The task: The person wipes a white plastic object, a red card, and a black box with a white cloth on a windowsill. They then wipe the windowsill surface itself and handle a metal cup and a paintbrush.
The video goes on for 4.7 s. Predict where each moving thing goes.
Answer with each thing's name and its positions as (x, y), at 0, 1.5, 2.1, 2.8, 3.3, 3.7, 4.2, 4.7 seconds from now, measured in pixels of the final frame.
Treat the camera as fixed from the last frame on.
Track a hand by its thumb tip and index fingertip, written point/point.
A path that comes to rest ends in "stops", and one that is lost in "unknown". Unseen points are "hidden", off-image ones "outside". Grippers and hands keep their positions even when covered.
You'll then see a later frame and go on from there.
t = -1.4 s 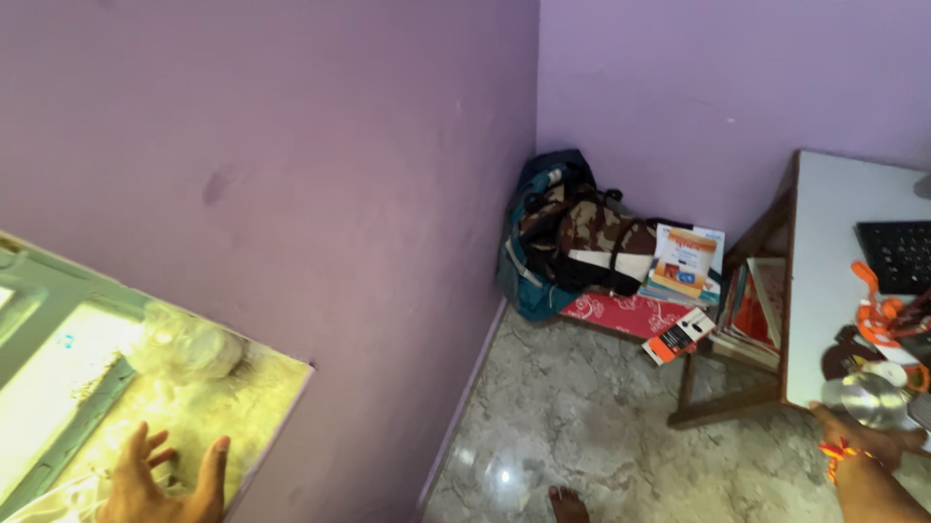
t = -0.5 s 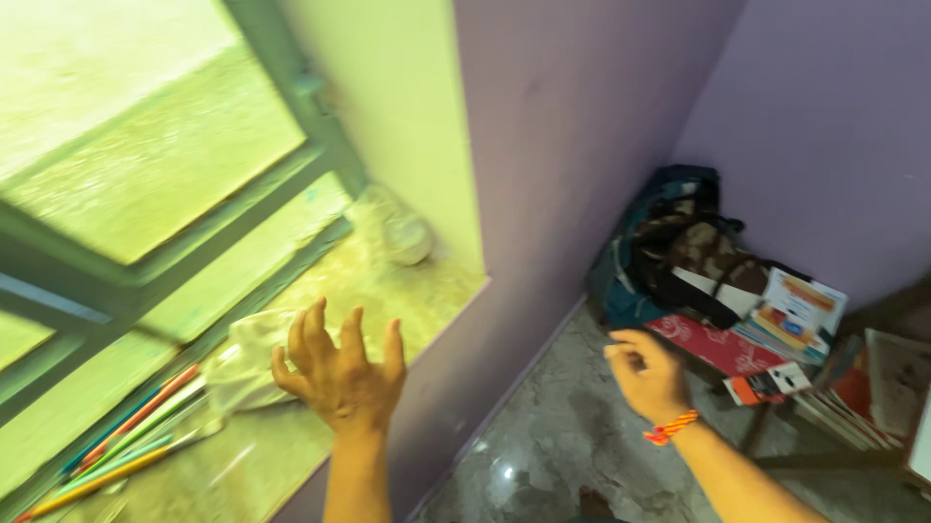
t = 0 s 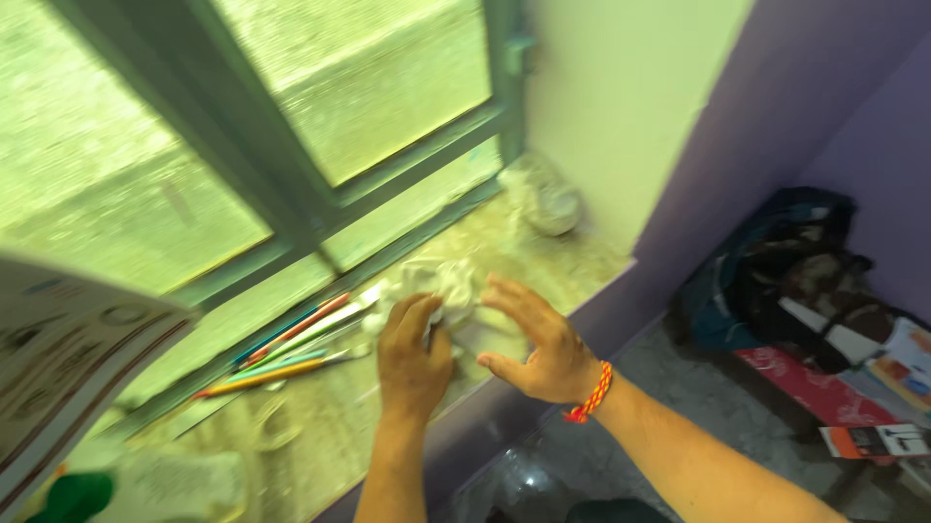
white cloth: (436, 295) (465, 306) (465, 310) (459, 305) (428, 322) (451, 301) (437, 287) (441, 279)
orange-handled paintbrush: (276, 375) (276, 375) (276, 375) (345, 327) (403, 286) (418, 271) (417, 294) (416, 301)
left hand: (440, 325)/(439, 300) (295, 346)/(293, 335) (283, 379)/(284, 358) (287, 330)/(285, 320) (390, 297)/(376, 282) (402, 304)/(397, 289) (404, 248)/(399, 230) (399, 229)/(399, 226)
right hand: (490, 358)/(489, 300) (457, 314)/(453, 270) (458, 319)/(450, 272) (458, 323)/(456, 282) (410, 338)/(406, 289) (439, 273)/(420, 260) (427, 285)/(405, 246) (413, 273)/(421, 231)

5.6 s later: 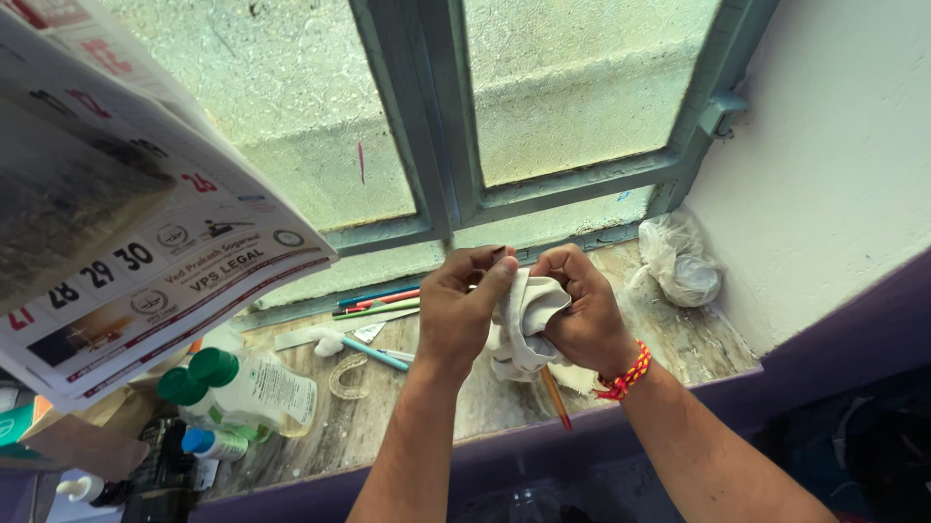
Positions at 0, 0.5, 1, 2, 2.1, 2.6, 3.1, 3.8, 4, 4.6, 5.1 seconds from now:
white cloth: (527, 320) (513, 333) (526, 346) (513, 354) (517, 354) (514, 356) (558, 340) (551, 322) (555, 321) (528, 334) (543, 292)
orange-handled paintbrush: (543, 366) (574, 377) (382, 249) (631, 307) (638, 309) (667, 315) stops
clear plastic pen: (396, 354) (396, 354) (396, 354) (396, 354) (396, 354) (396, 354) (396, 354) (447, 359) (450, 346) (487, 308) (507, 274)
left hand: (505, 263)/(503, 249) (490, 264)/(492, 257) (269, 231)/(271, 229) (686, 381)/(678, 375) (698, 380)/(692, 376) (719, 406)/(723, 390) (556, 336)/(556, 315) (435, 369)/(436, 349) (436, 354)/(440, 341) (482, 319)/(481, 299) (496, 321)/(494, 305)
right hand: (529, 316)/(537, 276) (505, 309)/(501, 275) (556, 329)/(551, 300) (532, 340)/(531, 315) (533, 337)/(535, 313) (535, 347)/(534, 320) (550, 342)/(542, 314) (584, 308)/(587, 283) (594, 291)/(599, 270) (537, 318)/(532, 296) (593, 277)/(561, 262)

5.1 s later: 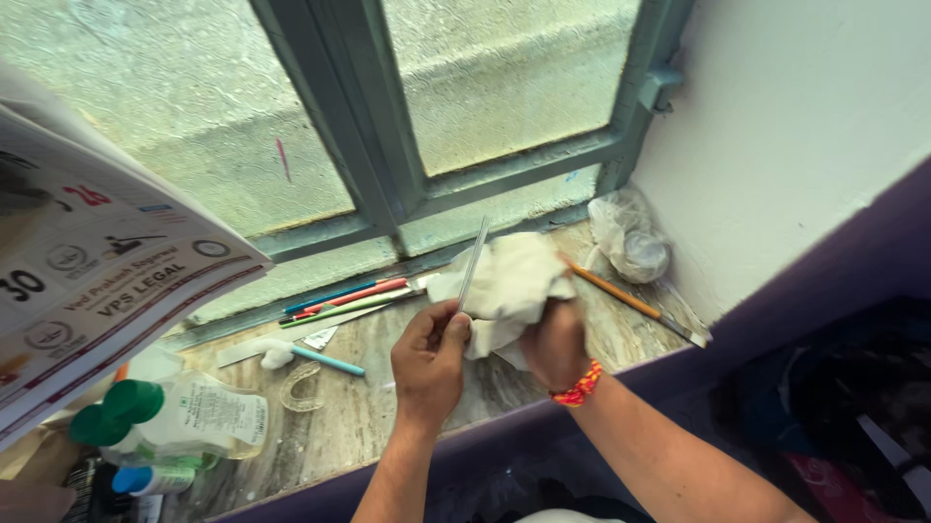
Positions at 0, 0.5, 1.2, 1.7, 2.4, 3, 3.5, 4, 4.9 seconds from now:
white cloth: (509, 288) (482, 304) (491, 282) (505, 264) (485, 283) (490, 284) (501, 267) (491, 285) (492, 285)
clear plastic pen: (470, 273) (479, 257) (491, 287) (498, 311) (484, 278) (489, 291) (474, 233) (609, 275) (605, 284)
left hand: (463, 321)/(460, 304) (484, 312)/(477, 298) (496, 320)/(494, 309) (503, 323)/(501, 310) (477, 320)/(478, 308) (489, 325)/(490, 305) (506, 297)/(509, 277) (630, 299)/(600, 268) (629, 291)/(573, 241)
right hand: (558, 269)/(525, 255) (514, 321)/(493, 283) (487, 315)/(503, 285) (512, 258)/(537, 235) (478, 301)/(481, 275) (489, 322)/(495, 316) (485, 339)/(486, 317) (487, 342)/(492, 331) (483, 346)/(490, 333)

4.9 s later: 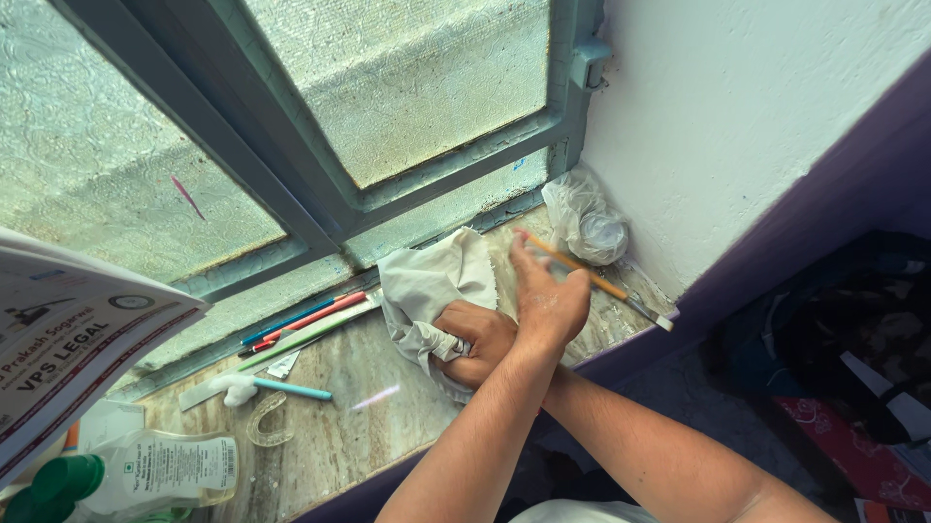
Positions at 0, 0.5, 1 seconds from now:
clear plastic pen: (554, 270) (539, 284) (521, 301)
left hand: (577, 275)/(517, 231) (586, 282)/(528, 224) (352, 390)/(361, 359)

